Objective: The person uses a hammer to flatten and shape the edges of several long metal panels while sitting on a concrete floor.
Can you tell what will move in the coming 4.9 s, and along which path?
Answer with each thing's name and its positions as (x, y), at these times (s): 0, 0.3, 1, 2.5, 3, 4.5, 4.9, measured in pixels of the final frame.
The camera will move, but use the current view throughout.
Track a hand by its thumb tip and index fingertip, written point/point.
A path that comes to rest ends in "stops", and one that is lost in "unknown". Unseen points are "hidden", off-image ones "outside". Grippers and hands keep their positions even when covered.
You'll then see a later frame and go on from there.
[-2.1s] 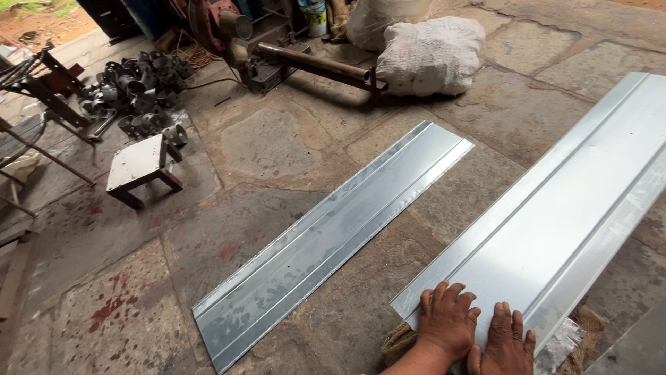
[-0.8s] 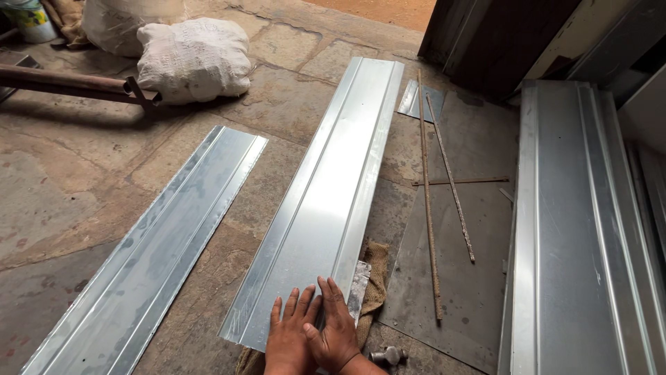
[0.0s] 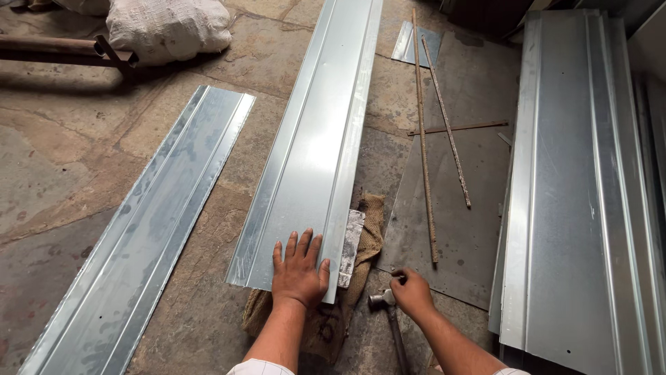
long shiny ribbed metal panel: (317, 141) (312, 138) (299, 142) (306, 144) (303, 142) stops
ball-peen hammer: (392, 321) (391, 320) (393, 316) (437, 285) (445, 292) (414, 290) (458, 252)
left hand: (324, 261)/(316, 234) (321, 259)/(313, 233) (321, 247)/(310, 224) (333, 246)/(323, 220) (332, 244)/(321, 219) (332, 240)/(319, 215) (332, 236)/(319, 212)
right hand: (395, 278)/(396, 270) (387, 308)/(390, 300) (392, 323)/(396, 306) (417, 285)/(418, 265) (438, 287)/(442, 278) (406, 277)/(402, 272) (442, 256)/(444, 253)

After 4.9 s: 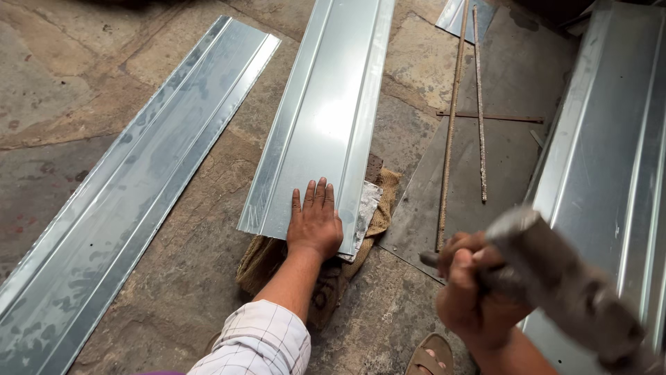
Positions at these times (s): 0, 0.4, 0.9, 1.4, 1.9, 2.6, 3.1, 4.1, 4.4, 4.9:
ball-peen hammer: (526, 283) (485, 242) (512, 255) (532, 258) (530, 259) (382, 240) (381, 241) (379, 264) (479, 243) (433, 261)
left hand: (338, 212)/(329, 184) (334, 217)/(327, 187) (336, 219)/(327, 189) (335, 221)/(326, 190) (335, 223)/(325, 193) (333, 233)/(324, 201) (332, 238)/(323, 205) (328, 236)/(322, 204) (326, 232)/(320, 200) (324, 231)/(318, 199)
right hand: (462, 266)/(468, 264) (418, 257)/(426, 247) (430, 249)/(429, 241) (458, 259)/(462, 253) (439, 252)/(443, 249) (383, 261)/(388, 244) (385, 266)/(387, 246) (389, 279)/(384, 242) (429, 259)/(436, 249) (411, 274)/(411, 267)

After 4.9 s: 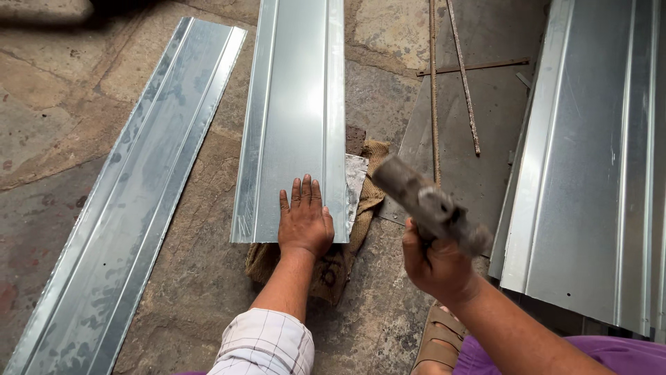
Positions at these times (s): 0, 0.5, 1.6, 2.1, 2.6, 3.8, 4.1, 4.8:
ball-peen hammer: (429, 217) (436, 193) (472, 227) (439, 230) (428, 223) (373, 184) (433, 233) (357, 185)
left hand: (324, 211)/(313, 181) (329, 209)/(312, 180) (351, 244)/(315, 193) (350, 250)/(315, 198) (349, 254)/(315, 200) (345, 263)/(313, 210) (346, 263)/(314, 211) (341, 268)/(310, 217)
right hand: (410, 234)/(408, 228) (410, 218)/(407, 214) (413, 204)/(417, 203) (399, 216)/(402, 186) (396, 213)/(400, 199) (380, 213)/(378, 202) (393, 210)/(395, 200) (372, 215)/(368, 203)

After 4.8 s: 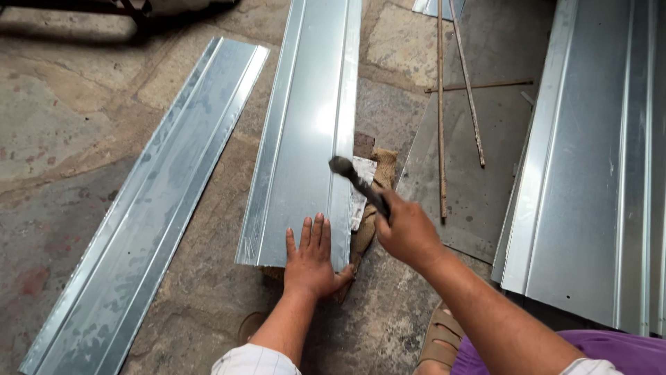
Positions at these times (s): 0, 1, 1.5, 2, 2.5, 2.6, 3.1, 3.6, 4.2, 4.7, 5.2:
long shiny ribbed metal panel: (312, 117) (317, 115) (314, 115) (311, 119) (314, 113) (314, 114) (324, 115) (331, 124) (332, 125) (335, 120) (332, 126)
ball-peen hammer: (366, 190) (387, 180) (379, 194) (382, 208) (420, 194) (412, 192) (425, 191) (399, 200) (388, 215) (373, 222) (368, 224)
left hand: (350, 270)/(322, 221) (354, 270)/(328, 221) (351, 270)/(325, 221) (360, 254)/(321, 219) (354, 237)/(322, 202) (349, 233)/(321, 200) (324, 252)/(311, 212) (331, 260)/(328, 217) (329, 258)/(299, 219) (329, 260)/(304, 220) (327, 258)/(304, 216)
right hand: (380, 217)/(377, 207) (391, 213)/(390, 205) (389, 230)/(392, 228) (392, 236)/(394, 230) (401, 194)/(406, 206) (398, 197)/(405, 202) (407, 194)/(416, 202) (396, 219)/(400, 202) (386, 232)/(382, 198) (370, 231)/(370, 208) (367, 232)/(365, 210)

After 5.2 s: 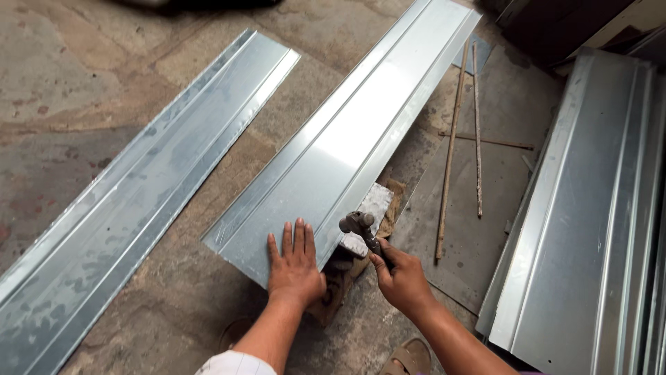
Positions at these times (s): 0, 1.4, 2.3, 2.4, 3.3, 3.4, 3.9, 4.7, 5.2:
ball-peen hammer: (373, 243) (379, 229) (438, 243) (379, 219) (420, 237) (377, 227) (376, 230) (443, 211) (445, 227)
left hand: (319, 267)/(305, 219) (310, 263)/(310, 218) (302, 270)/(305, 222) (302, 266)/(304, 219) (292, 271)/(304, 240) (294, 274)/(305, 242) (292, 274)/(304, 240) stops
right hand: (370, 250)/(373, 228) (387, 243)/(383, 233) (409, 232)/(409, 214) (379, 233)/(377, 214) (404, 241)/(413, 216) (374, 227)/(379, 206) (370, 236)/(378, 211) (437, 233)/(441, 219) (422, 247)/(435, 226)

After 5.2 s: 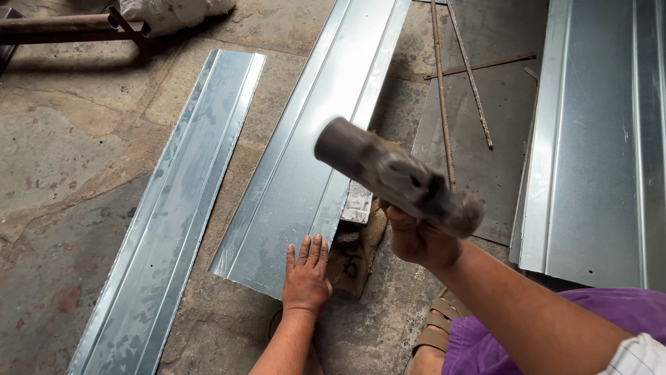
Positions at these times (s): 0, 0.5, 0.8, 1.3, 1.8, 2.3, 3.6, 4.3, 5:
long shiny ribbed metal panel: (323, 127) (321, 130) (320, 132) (318, 134) (322, 135) (320, 138) (303, 143) (312, 136) (307, 139)
ball-peen hammer: (401, 185) (403, 178) (354, 169) (343, 176) (363, 156) (376, 140) (358, 196) (380, 118) (365, 193)
left hand: (318, 271)/(324, 242) (318, 274)/(322, 244) (319, 282)/(322, 252) (318, 283)/(323, 252) (318, 285)/(325, 253) (314, 289)/(322, 258) (311, 290)/(320, 256) (313, 294)/(323, 260) (311, 300)/(321, 265)
right hand: (388, 212)/(389, 189) (390, 195)/(386, 186) (363, 190)/(356, 177) (358, 201)/(352, 186) (376, 184)/(371, 165) (385, 173)/(377, 161) (363, 201)/(358, 184) (391, 161)/(385, 149) (369, 209)/(362, 195)

